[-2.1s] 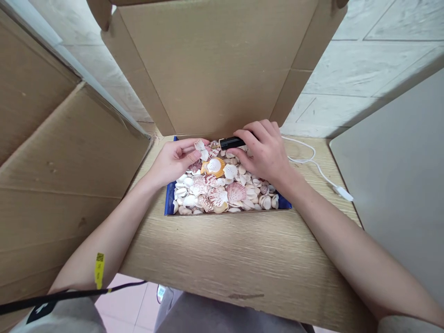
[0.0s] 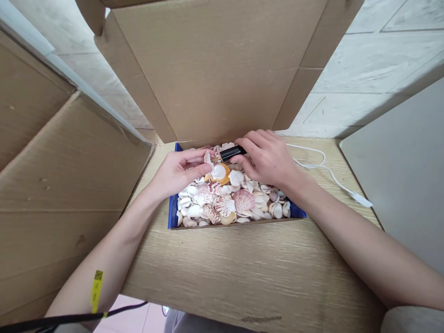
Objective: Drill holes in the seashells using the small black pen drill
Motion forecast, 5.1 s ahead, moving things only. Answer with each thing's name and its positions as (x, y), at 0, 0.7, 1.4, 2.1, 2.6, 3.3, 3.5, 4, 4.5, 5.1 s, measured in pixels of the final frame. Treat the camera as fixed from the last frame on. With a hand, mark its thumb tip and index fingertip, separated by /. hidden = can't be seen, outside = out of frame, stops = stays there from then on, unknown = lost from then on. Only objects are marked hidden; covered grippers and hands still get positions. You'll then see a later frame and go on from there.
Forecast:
small black pen drill: (240, 150) (239, 161) (238, 161) (247, 142) (245, 147) (244, 146) (245, 145) (243, 155) (244, 148) (244, 153)
left hand: (215, 168)/(218, 152) (217, 172)/(220, 155) (218, 167)/(216, 150) (214, 160)/(211, 149) (212, 158)/(212, 145) (215, 162)/(216, 149) (214, 165)/(216, 151) (213, 159)/(211, 146) (213, 159)/(214, 149) (213, 165)/(216, 156)
right hand: (231, 157)/(237, 147) (228, 165)/(234, 158) (226, 168)/(228, 155) (239, 147)/(237, 137) (234, 154)/(234, 142) (238, 151)/(233, 141) (235, 153)/(234, 139) (231, 159)/(239, 155) (232, 154)/(238, 144) (233, 153)/(241, 152)

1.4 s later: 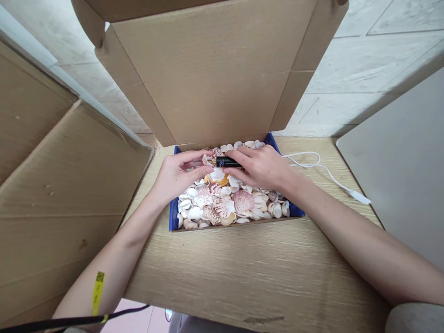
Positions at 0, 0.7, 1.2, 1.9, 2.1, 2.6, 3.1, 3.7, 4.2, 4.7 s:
small black pen drill: (237, 162) (244, 143) (242, 149) (242, 147) (242, 146) (241, 156) (242, 149) (242, 154) (243, 152) (243, 147)
left hand: (216, 169)/(214, 152) (212, 162)/(210, 151) (210, 160)/(210, 147) (213, 164)/(214, 151) (212, 167)/(214, 153) (211, 161)/(209, 149) (212, 161)/(212, 151) (212, 167)/(214, 158) (211, 162)/(211, 152) (212, 167)/(215, 156)
right hand: (225, 170)/(226, 157) (237, 149)/(235, 138) (232, 155)/(232, 144) (235, 153)/(231, 142) (233, 155)/(231, 141) (229, 160)/(237, 156) (230, 156)/(236, 146) (231, 155)/(239, 153) (232, 154)/(242, 154) (231, 154)/(237, 144)

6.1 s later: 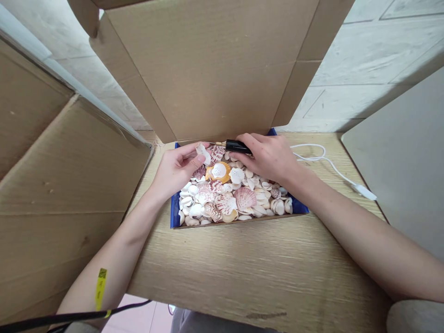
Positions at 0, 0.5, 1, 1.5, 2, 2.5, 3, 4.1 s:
small black pen drill: (246, 148) (245, 148) (242, 143) (242, 142) (244, 146) (247, 137) (240, 147) (239, 158)
left hand: (211, 155)/(211, 144) (209, 153)/(208, 141) (209, 153)/(209, 141) (208, 155)/(217, 146) (210, 155)/(212, 143) (209, 157)/(215, 145) (214, 161)/(217, 144) (219, 169)/(217, 147)
right hand: (231, 153)/(239, 144) (230, 154)/(239, 146) (232, 152)/(236, 138) (233, 152)/(235, 134) (232, 154)/(239, 143) (236, 146)/(240, 131) (228, 159)/(238, 145) (226, 166)/(238, 158)

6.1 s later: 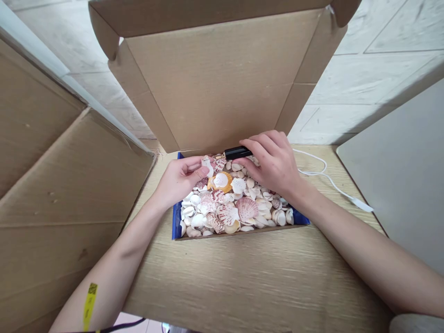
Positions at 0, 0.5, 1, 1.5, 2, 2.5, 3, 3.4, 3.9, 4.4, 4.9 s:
small black pen drill: (246, 151) (246, 161) (245, 153) (247, 156) (245, 155) (246, 156) (244, 160) (245, 154) (246, 158) (244, 155) (246, 158)
left hand: (214, 169)/(217, 159) (216, 172)/(220, 162) (216, 172)/(221, 171) (216, 174)/(222, 176) (217, 171)/(223, 171) (216, 173)/(221, 176) (215, 171)/(220, 170) (217, 173)/(219, 181) (217, 175)/(219, 178) (217, 173)/(218, 177) (216, 174)/(222, 167)
right hand: (236, 160)/(241, 145) (234, 163)/(244, 163) (238, 160)/(240, 145) (235, 161)/(243, 156) (237, 162)/(239, 149) (234, 161)/(241, 153) (232, 169)/(238, 155) (236, 162)/(238, 148) (236, 164)/(239, 157) (236, 163)/(238, 148) (235, 159)/(243, 158)

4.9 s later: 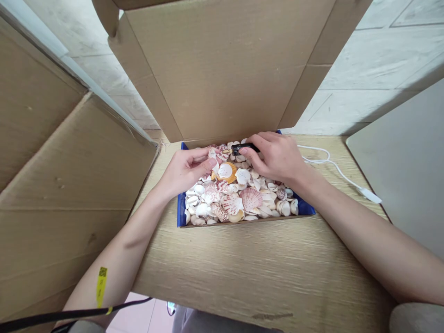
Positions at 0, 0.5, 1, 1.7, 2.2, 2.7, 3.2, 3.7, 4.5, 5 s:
small black pen drill: (252, 147) (251, 142) (252, 140) (252, 152) (249, 156) (247, 157) (247, 155) (248, 156) (249, 150) (254, 146)
small white seashell: (213, 155) (214, 157) (215, 158) (215, 159) (218, 164) (218, 163) (218, 158) (217, 158) (213, 152) (210, 149)
left hand: (221, 162)/(227, 157) (223, 163)/(223, 170) (223, 165)/(225, 167) (224, 168)/(225, 155) (226, 173)/(224, 168) (223, 172)/(225, 158) (225, 169)/(230, 157) (222, 167)/(226, 152) (222, 156)/(220, 149) (218, 154)/(217, 145)
right hand: (241, 148)/(248, 148) (243, 150)/(245, 137) (243, 146)/(246, 135) (241, 153)/(248, 154) (235, 163)/(241, 155) (234, 166)/(239, 155) (235, 164)/(241, 153) (234, 163)/(241, 153) (247, 152)/(244, 148) (257, 142)/(253, 140)

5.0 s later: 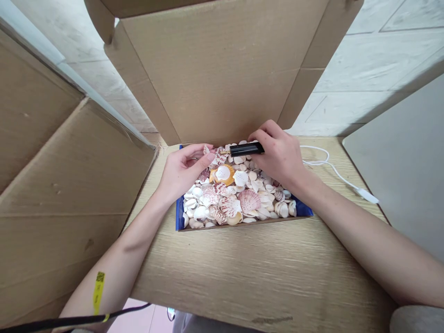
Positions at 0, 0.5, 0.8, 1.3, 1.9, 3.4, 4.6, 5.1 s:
small white seashell: (207, 152) (205, 151) (204, 151) (205, 152) (205, 152) (211, 159) stops
left hand: (215, 157)/(215, 148) (210, 149)/(210, 141) (207, 147)/(209, 139) (209, 151)/(209, 139) (207, 150)/(209, 137) (216, 159)/(218, 149) (216, 163)/(222, 155) (216, 161)/(221, 162)
right hand: (254, 144)/(250, 142) (236, 154)/(246, 145) (239, 150)/(243, 147) (244, 152)/(243, 144) (235, 153)/(244, 146) (240, 150)/(244, 139) (237, 155)/(243, 147) (237, 156)/(240, 143)

